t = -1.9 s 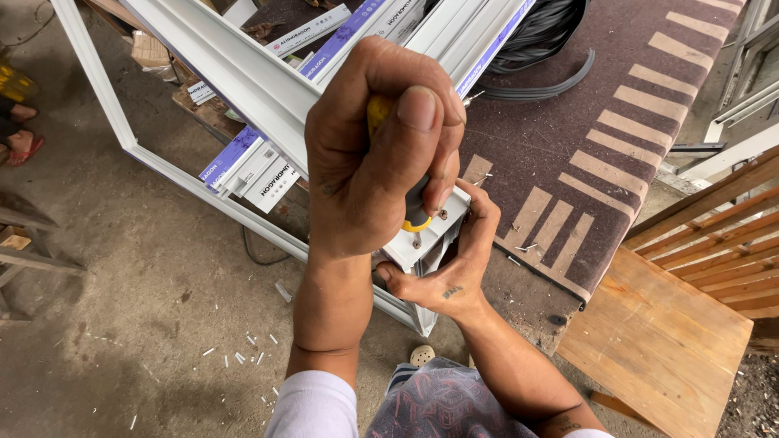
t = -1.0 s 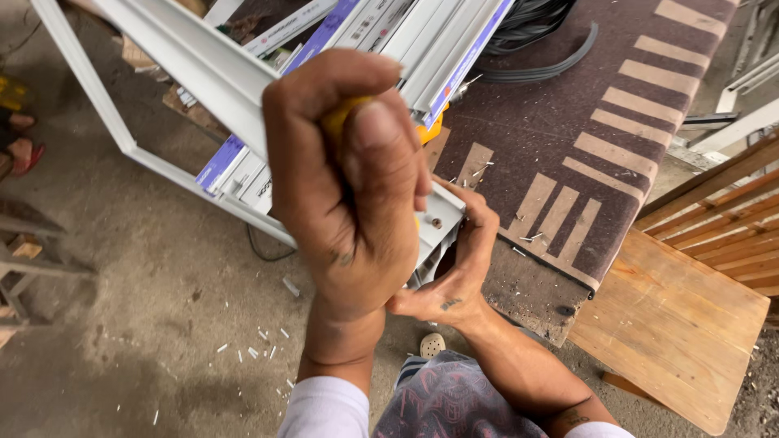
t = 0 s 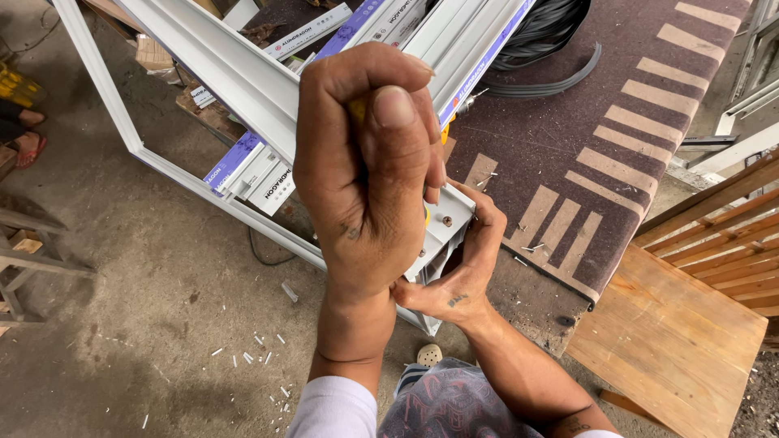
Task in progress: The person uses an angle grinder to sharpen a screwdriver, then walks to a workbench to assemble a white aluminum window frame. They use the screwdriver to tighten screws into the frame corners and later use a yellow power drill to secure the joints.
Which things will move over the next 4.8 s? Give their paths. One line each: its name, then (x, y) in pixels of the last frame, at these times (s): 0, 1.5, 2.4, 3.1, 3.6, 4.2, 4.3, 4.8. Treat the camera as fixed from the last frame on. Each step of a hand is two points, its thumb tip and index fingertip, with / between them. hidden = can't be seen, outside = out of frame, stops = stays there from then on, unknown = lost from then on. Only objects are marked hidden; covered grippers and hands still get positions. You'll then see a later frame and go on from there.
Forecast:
yellow and black screwdriver: (396, 170) hidden (401, 220) (413, 152) (413, 201) (401, 167) (409, 164) (409, 194)
white aluminum window frame: (243, 85) (253, 108) (229, 82) (258, 96) (260, 98) (251, 96) (250, 91) (225, 72)
left hand: (401, 114)/(417, 110) (409, 139)/(442, 152) (335, 135)/(377, 152) (440, 106)/(450, 116) (430, 126)/(442, 157) (429, 129)/(437, 127) (453, 119)/(450, 117) (354, 97)/(372, 108)
right hand: (390, 276)/(462, 190) (394, 293)/(471, 192) (390, 274)/(466, 190) (396, 275)/(470, 189) (400, 281)/(479, 196) (400, 282)/(472, 190) (402, 280)/(472, 190) (390, 283)/(467, 190)

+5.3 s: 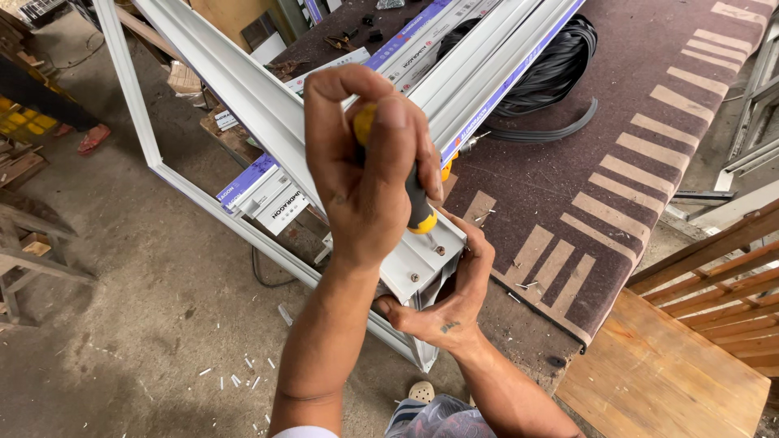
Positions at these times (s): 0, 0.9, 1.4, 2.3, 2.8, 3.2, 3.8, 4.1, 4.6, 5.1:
yellow and black screwdriver: (413, 195) (409, 178) (418, 182) (414, 187) (422, 197) (435, 203) (440, 219) (442, 226) stops
white aluminum window frame: (262, 107) (260, 116) (262, 111) (271, 114) (266, 122) (279, 118) (276, 128) (282, 127) (288, 141) (301, 158)
left hand: (396, 120)/(390, 114) (364, 108)/(406, 117) (392, 129)/(421, 119) (429, 169)/(438, 151) (414, 166)/(435, 134) (438, 157)/(454, 151) (448, 147)/(482, 151) (489, 140)/(478, 191) (454, 150)/(472, 168) (484, 133)/(514, 118)
right hand: (382, 301)/(455, 218) (385, 298)/(454, 218) (384, 298)/(452, 218) (387, 301)/(455, 222) (385, 308)/(456, 225) (390, 301)/(459, 227) (385, 308)/(457, 223) (390, 300)/(459, 228) (390, 300)/(467, 231) (402, 294)/(476, 225)

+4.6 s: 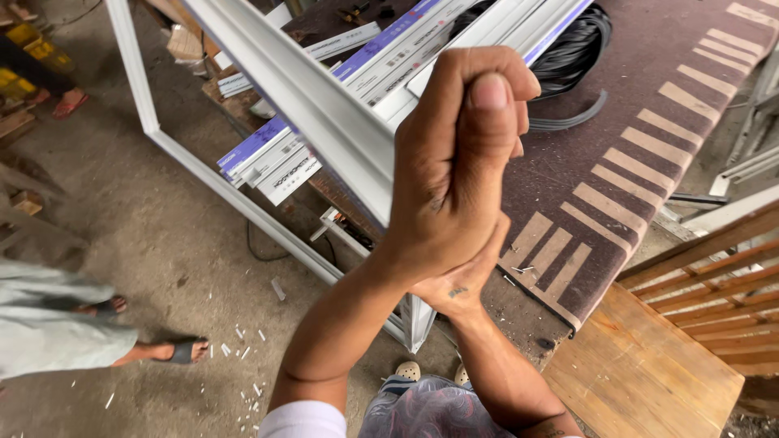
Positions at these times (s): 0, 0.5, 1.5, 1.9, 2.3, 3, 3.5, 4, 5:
yellow and black screwdriver: (468, 181) (465, 185) (465, 152) (464, 169) (462, 183) (449, 174) (456, 169) (448, 164) (487, 168)
white aluminum window frame: (307, 100) (309, 122) (298, 88) (296, 89) (291, 89) (281, 61) (286, 59) (286, 56) (302, 88)
left hand: (492, 98)/(503, 123) (520, 85)/(549, 74) (493, 125)/(487, 157) (483, 118)/(473, 166) (474, 101)/(484, 126) (415, 86)/(432, 140) (422, 74)/(434, 133) (409, 78)/(427, 130) (491, 107)/(486, 142)
right hand: (397, 267)/(477, 205) (412, 258)/(488, 197) (393, 274)/(469, 203) (399, 277)/(477, 210) (392, 270)/(469, 198) (381, 267)/(458, 193) (381, 268)/(457, 190) (383, 270)/(458, 191) (392, 282)/(460, 198)

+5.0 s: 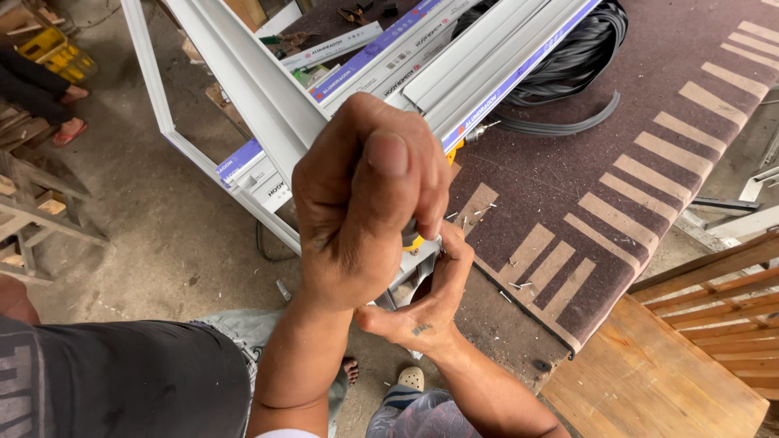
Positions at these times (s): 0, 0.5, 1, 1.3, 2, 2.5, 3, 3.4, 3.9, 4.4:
yellow and black screwdriver: (407, 231) (411, 227) (415, 224) (405, 216) (423, 205) (426, 181) (387, 220) (475, 181) (503, 212) (505, 214)
white aluminum window frame: (265, 109) (266, 104) (252, 87) (268, 113) (250, 157) (291, 161) (298, 157) (307, 145) (314, 158) (305, 144)
left hand: (397, 170)/(416, 195) (394, 222)/(411, 239) (390, 157)/(407, 163) (389, 136)/(404, 184) (398, 171)/(467, 180) (430, 269)/(375, 233) (416, 257)/(373, 262) (405, 263)/(364, 262) (400, 259)/(361, 255) (398, 263)/(362, 256)
right hand: (357, 314)/(434, 224) (355, 296)/(429, 228) (350, 319)/(425, 219) (357, 308)/(435, 227) (539, 206)/(502, 86) (452, 140)/(422, 145) (368, 184)/(355, 178) (517, 63)/(503, 75) (495, 213)/(497, 181) (557, 245)/(572, 227)

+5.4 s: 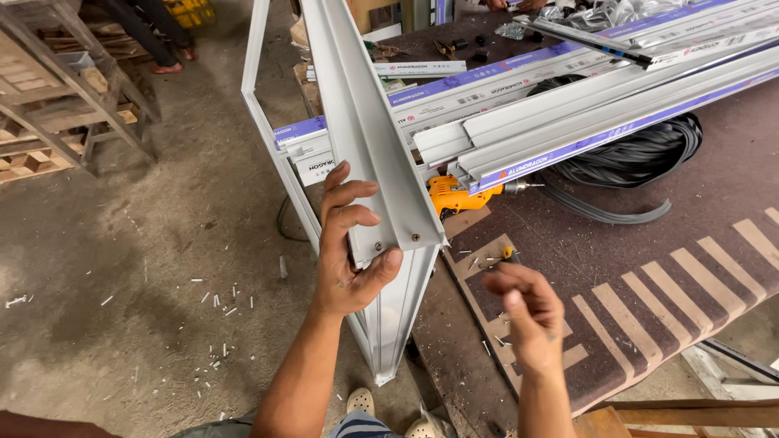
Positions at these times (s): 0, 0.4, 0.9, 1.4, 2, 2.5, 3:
white aluminum window frame: (359, 122) (351, 113) (355, 90) (355, 84) (296, 146) (329, 139) (362, 116)
left hand: (399, 249)/(375, 218) (365, 250)/(376, 212) (389, 257)/(368, 220) (383, 260)/(361, 224) (271, 270)/(266, 258) (313, 269)/(297, 252) (400, 262)/(366, 210)
right hand: (511, 292)/(506, 269) (432, 244)/(433, 192) (487, 178)/(491, 161) (536, 123)/(538, 119) (484, 188)/(490, 170) (474, 164)/(475, 151) (553, 202)/(568, 189)

